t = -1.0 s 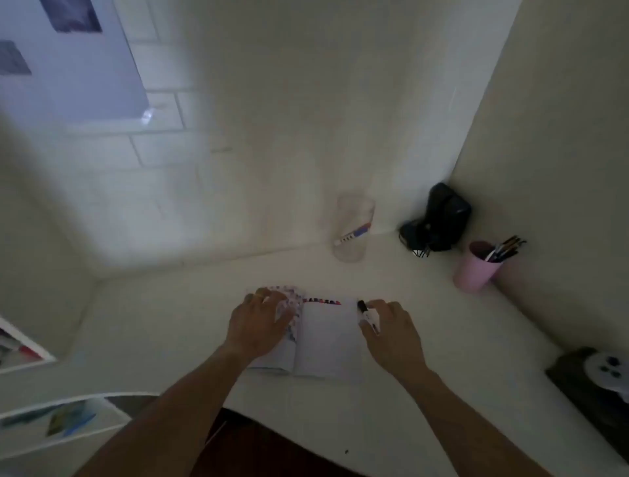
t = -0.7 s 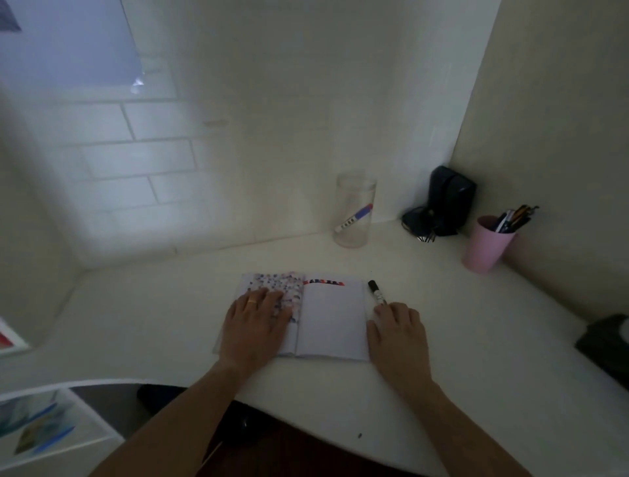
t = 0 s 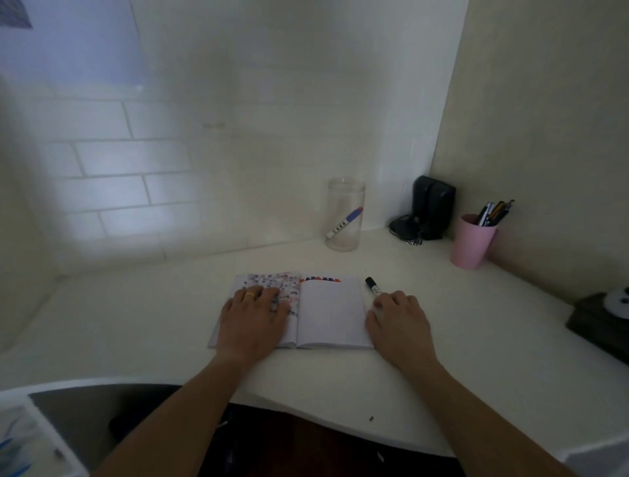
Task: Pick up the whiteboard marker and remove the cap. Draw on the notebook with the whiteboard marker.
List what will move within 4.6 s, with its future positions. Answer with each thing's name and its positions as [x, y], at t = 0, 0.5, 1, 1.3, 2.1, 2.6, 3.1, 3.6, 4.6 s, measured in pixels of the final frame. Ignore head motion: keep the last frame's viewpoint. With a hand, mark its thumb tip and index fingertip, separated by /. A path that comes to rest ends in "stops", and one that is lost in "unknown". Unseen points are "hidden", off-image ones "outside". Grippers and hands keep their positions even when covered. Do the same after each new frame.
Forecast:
black whiteboard marker: [378, 294] [374, 294] [365, 242] [353, 257] [353, 259] [359, 254] [401, 247] [376, 264] [373, 267]
black marker cap: [371, 282] [359, 282] [350, 223] [325, 249] [321, 266] [317, 267] [312, 268] [319, 278] [316, 277]
left hand: [284, 304]/[275, 298] [286, 303]/[275, 294] [305, 260]/[296, 256] [301, 260]/[299, 266] [329, 266]/[328, 260] [326, 256]/[314, 270] [319, 285]/[316, 270] [327, 299]/[331, 276] [324, 298]/[331, 276]
right hand: [374, 314]/[380, 316] [376, 318]/[377, 313] [364, 246]/[371, 236] [349, 257]/[352, 249] [341, 252]/[332, 258] [356, 243]/[345, 253] [384, 243]/[375, 240] [350, 271]/[350, 272] [348, 276]/[347, 277]

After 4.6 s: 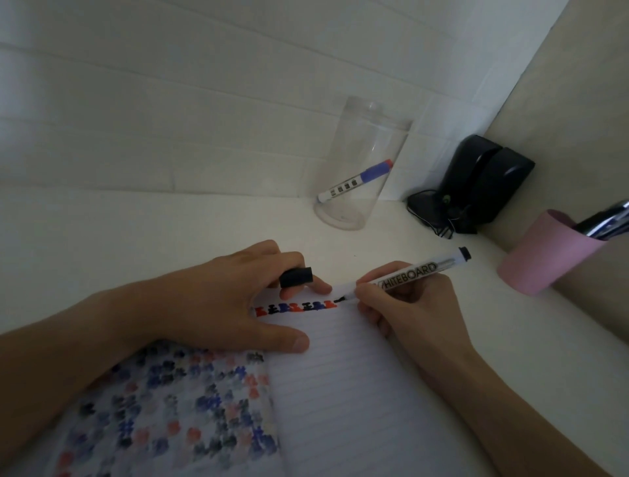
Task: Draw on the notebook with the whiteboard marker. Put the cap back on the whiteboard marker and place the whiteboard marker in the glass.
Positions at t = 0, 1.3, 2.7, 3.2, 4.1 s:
black whiteboard marker: [405, 277] [402, 280] [408, 272] [387, 277] [385, 292]
black marker cap: [296, 277] [295, 278] [297, 257] [304, 264] [318, 277]
left hand: [313, 343]/[330, 286] [315, 345]/[330, 296] [302, 272]/[305, 246] [308, 275]/[312, 253] [314, 272]/[320, 274]
right hand: [362, 291]/[359, 292] [356, 296]/[354, 298] [408, 275]/[394, 264] [395, 279]/[368, 263] [384, 303]/[371, 274]

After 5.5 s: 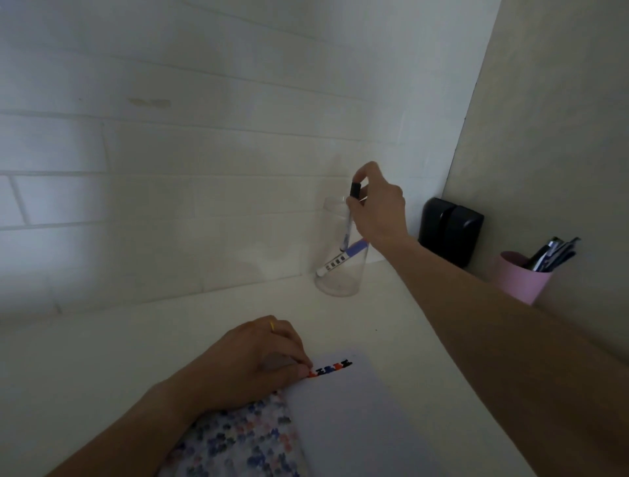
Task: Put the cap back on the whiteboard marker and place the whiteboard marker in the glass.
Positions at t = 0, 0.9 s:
black whiteboard marker: [349, 218] [344, 266]
black marker cap: [355, 190] [360, 248]
right hand: [353, 196]/[357, 184] [346, 369]/[345, 369]

